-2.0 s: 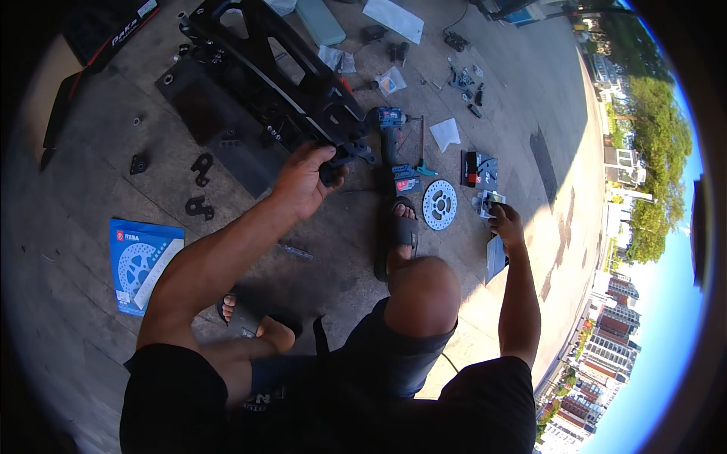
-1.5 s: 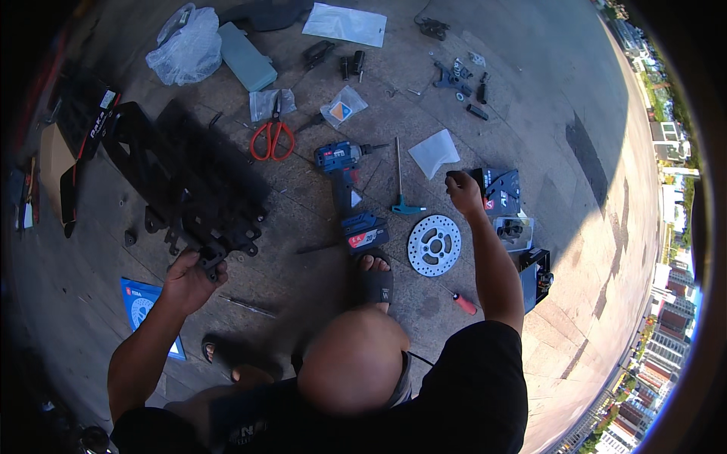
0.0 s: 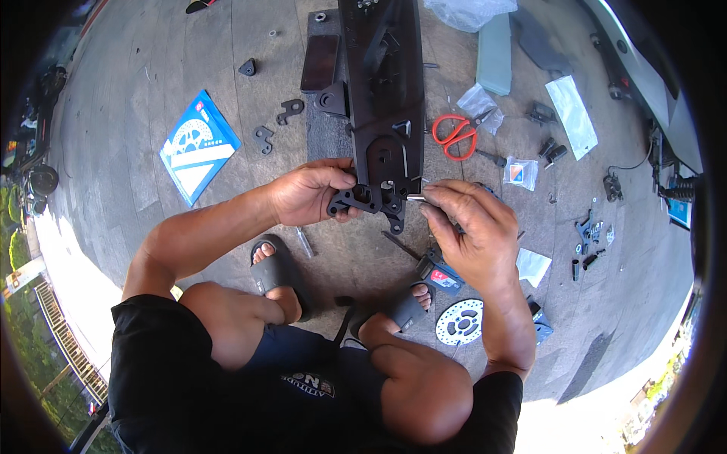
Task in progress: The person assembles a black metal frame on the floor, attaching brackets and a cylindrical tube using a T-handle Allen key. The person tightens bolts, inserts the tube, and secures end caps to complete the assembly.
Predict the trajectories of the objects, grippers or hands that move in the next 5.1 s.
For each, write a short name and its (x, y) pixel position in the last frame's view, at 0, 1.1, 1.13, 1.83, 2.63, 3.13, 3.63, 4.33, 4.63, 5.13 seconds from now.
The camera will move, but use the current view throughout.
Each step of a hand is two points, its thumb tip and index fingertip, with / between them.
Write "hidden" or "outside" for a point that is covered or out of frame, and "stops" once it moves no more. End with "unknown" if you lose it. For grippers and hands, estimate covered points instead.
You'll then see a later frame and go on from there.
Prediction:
black metal frame arm: (384, 85) (393, 86) (392, 86) (393, 89) (395, 96) (394, 110) (394, 104) (383, 104) (384, 103) (393, 109)
black mounting bracket: (369, 202) (370, 204) (370, 204) (372, 204) (366, 203) (368, 234) (355, 221) (369, 192) (370, 191) (377, 197)
silver bolt: (416, 197) (411, 196) (411, 196) (413, 191) (412, 189) (416, 189) (417, 189) (399, 182) (408, 183) (424, 184)
left hand: (351, 180)/(369, 176) (354, 185)/(382, 181) (353, 185)/(383, 182) (358, 185)/(392, 178) (359, 225)/(376, 205) (346, 272)/(363, 266) (340, 210)/(351, 205) (333, 150)/(364, 168) (335, 143)/(370, 170) (348, 142)/(379, 175)
right hand: (433, 209)/(436, 192) (414, 201)/(415, 184) (414, 201)/(415, 184) (405, 195)/(413, 185) (408, 198)/(413, 183) (415, 200)/(416, 185) (443, 192)/(447, 183) (405, 182)/(407, 167) (404, 179)/(404, 170) (422, 180)/(418, 175)

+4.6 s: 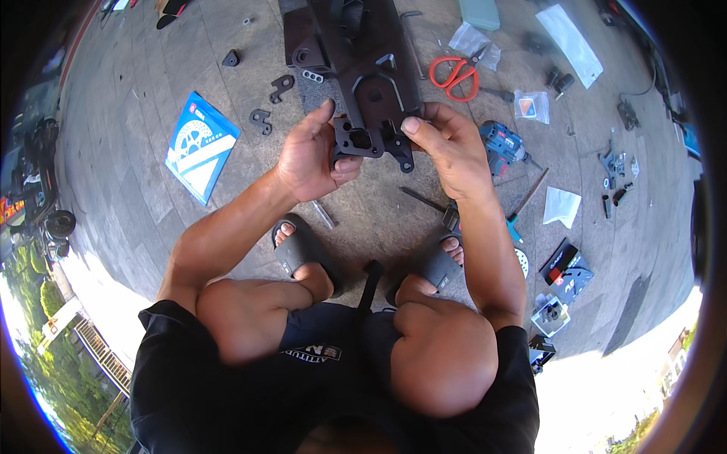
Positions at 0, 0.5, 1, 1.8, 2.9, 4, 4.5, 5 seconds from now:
black metal frame arm: (366, 51) (376, 54) (383, 33) (383, 35) (379, 43) (361, 23) (345, 18) (335, 18)
black mounting bracket: (373, 142) (380, 146) (388, 139) (390, 135) (382, 141) (373, 149) (351, 140) (347, 146)
silver bolt: (411, 126) (427, 124) (444, 122) (449, 121) (426, 129) hidden hidden hidden
left hand: (325, 101)/(367, 120) (337, 95)/(378, 123) (354, 94)/(382, 120) (364, 101)/(388, 120) (356, 96)/(400, 103) (336, 101)/(389, 110) (313, 101)/(370, 108) (304, 107)/(359, 110)
right hand: (404, 121)/(404, 114) (424, 120)/(420, 116) (444, 119)/(435, 110) (444, 123)/(450, 103) (440, 134)/(430, 115) (407, 144)/(420, 127) (394, 143)/(397, 126) (391, 121)/(413, 106)

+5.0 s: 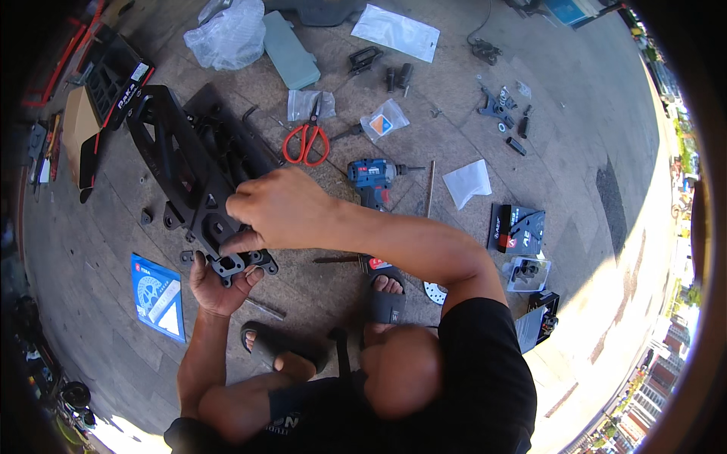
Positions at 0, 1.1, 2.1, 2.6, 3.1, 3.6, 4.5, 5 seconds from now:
black metal frame arm: (182, 170) (211, 174) (190, 158) (191, 149) (183, 156) (178, 156) (184, 162) (197, 173)
black mounting bracket: (236, 263) (260, 256) (256, 257) (244, 261) (241, 267) (238, 266) (254, 258) (254, 258)
silver bolt: hidden (265, 198) (216, 260) hidden hidden hidden (216, 261) (213, 264)
left hand: (193, 252)/(232, 231) (229, 254)/(254, 243) (236, 245)/(247, 237) (230, 251)/(237, 242) (228, 257)/(234, 245) (221, 257)/(233, 246) (228, 255)/(238, 244) (225, 252)/(235, 243)
right hand: (242, 237)/(251, 215) (284, 194)/(262, 178) (235, 257)/(230, 248) (235, 254)/(227, 244) (233, 255)/(226, 246) (226, 256)/(224, 245) (233, 259)/(225, 245) (227, 253)/(222, 241)

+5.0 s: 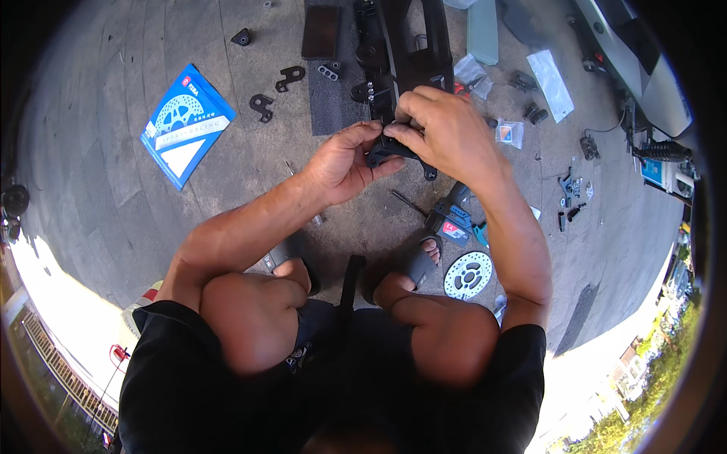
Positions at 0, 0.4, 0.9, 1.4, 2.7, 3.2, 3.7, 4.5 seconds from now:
black metal frame arm: (418, 45) (419, 76) (411, 50) (416, 46) (417, 51) (417, 48) (417, 51) (419, 54)
silver bolt: hidden (437, 134) (418, 132) (436, 136) (441, 139) stops
silver bolt: (384, 127) (387, 121) (370, 119) (388, 122) (396, 124) stops
teal T-handle Allen key: (482, 233) (482, 233) (487, 229) (570, 205) (555, 139) (538, 113) (545, 116) (521, 143)
left hand: (373, 125)/(386, 125) (366, 123)/(382, 127) (364, 128)/(372, 126) (378, 131)/(380, 126) (384, 133)/(384, 128) stops
right hand: (401, 129)/(405, 116) (500, 151)/(506, 140) (475, 231)/(484, 220) (568, 212)/(576, 192) (518, 152)/(523, 124) (501, 136)/(499, 106) (496, 133)/(496, 115) (488, 147)/(491, 113)

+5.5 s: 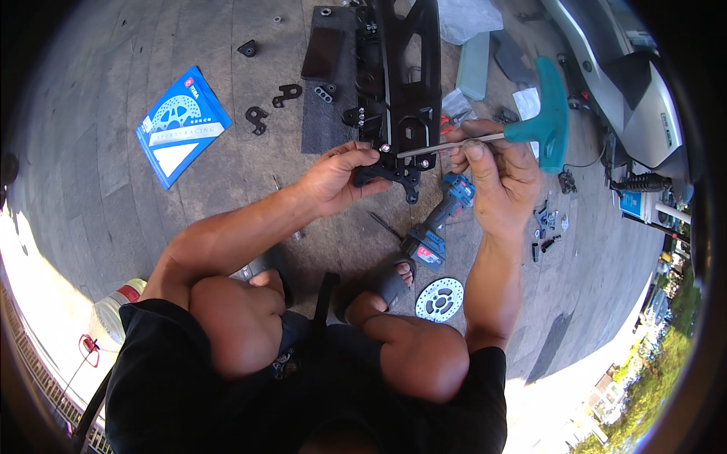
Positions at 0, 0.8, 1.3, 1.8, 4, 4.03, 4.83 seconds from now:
black metal frame arm: (411, 79) (411, 75) (412, 74) (410, 70) (412, 72) (412, 71) (409, 57)
black mounting bracket: (390, 175) (391, 175) (391, 172) (377, 171) (381, 176) (383, 176) (405, 174)
teal T-handle Allen key: (532, 128) (478, 124) (446, 109) (440, 150) (457, 180) (450, 182) (450, 132)
left hand: (373, 154)/(375, 149) (376, 154)/(375, 150) (374, 151)/(379, 149) (369, 150)/(382, 148) (355, 132)/(381, 151) (357, 131)/(383, 149) (395, 164)/(401, 150)
right hand: (470, 145)/(466, 128) (421, 140)/(421, 116) (411, 150)/(406, 124) (397, 151)/(396, 132) (408, 171)/(399, 142) (408, 171)/(401, 142) (419, 151)/(448, 62)

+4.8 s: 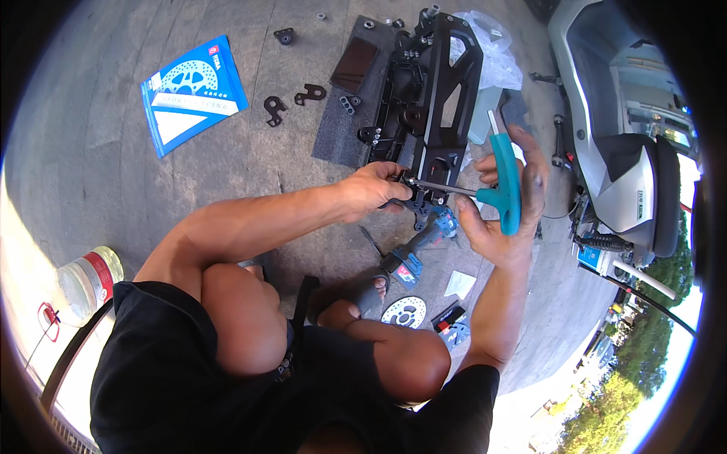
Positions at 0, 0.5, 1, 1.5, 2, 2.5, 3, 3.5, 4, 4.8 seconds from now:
black metal frame arm: (449, 102) (450, 101) (452, 105) (448, 112) (449, 115) (449, 115) (449, 116) (441, 112) (429, 112) (402, 99)
black mounting bracket: (416, 202) (421, 206) (421, 208) (420, 210) (418, 209) (417, 210) (417, 208) (409, 203) (386, 195) (363, 190)
silver bolt: hidden hidden hidden (440, 202) (438, 202) (437, 202) (437, 203) (431, 199) (406, 189) (370, 179)
silver bolt: (409, 178) (415, 183) (416, 184) (413, 182) (410, 181) (408, 181) (409, 181) (401, 179) (377, 167) hidden
teal T-handle Allen key: (498, 195) (464, 189) (468, 188) (509, 207) (528, 221) (493, 223) (520, 227) (552, 222) (449, 266) (456, 259)
left hand: (411, 193)/(415, 180) (419, 201)/(417, 186) (419, 196)/(419, 186) (417, 198)/(415, 186) (417, 196)/(414, 186) (416, 196)/(413, 187) (415, 193)/(413, 182) (410, 194)/(403, 184) (374, 122)/(374, 122) (403, 76)/(395, 51)
right hand: (458, 196)/(525, 155) (499, 196)/(500, 192) (495, 197)/(497, 189) (535, 219)/(536, 206) (528, 227)/(532, 215) (511, 233)/(515, 223) (507, 227)/(511, 203) (542, 228)/(549, 216) (435, 273)/(451, 270) (410, 157)/(411, 148)

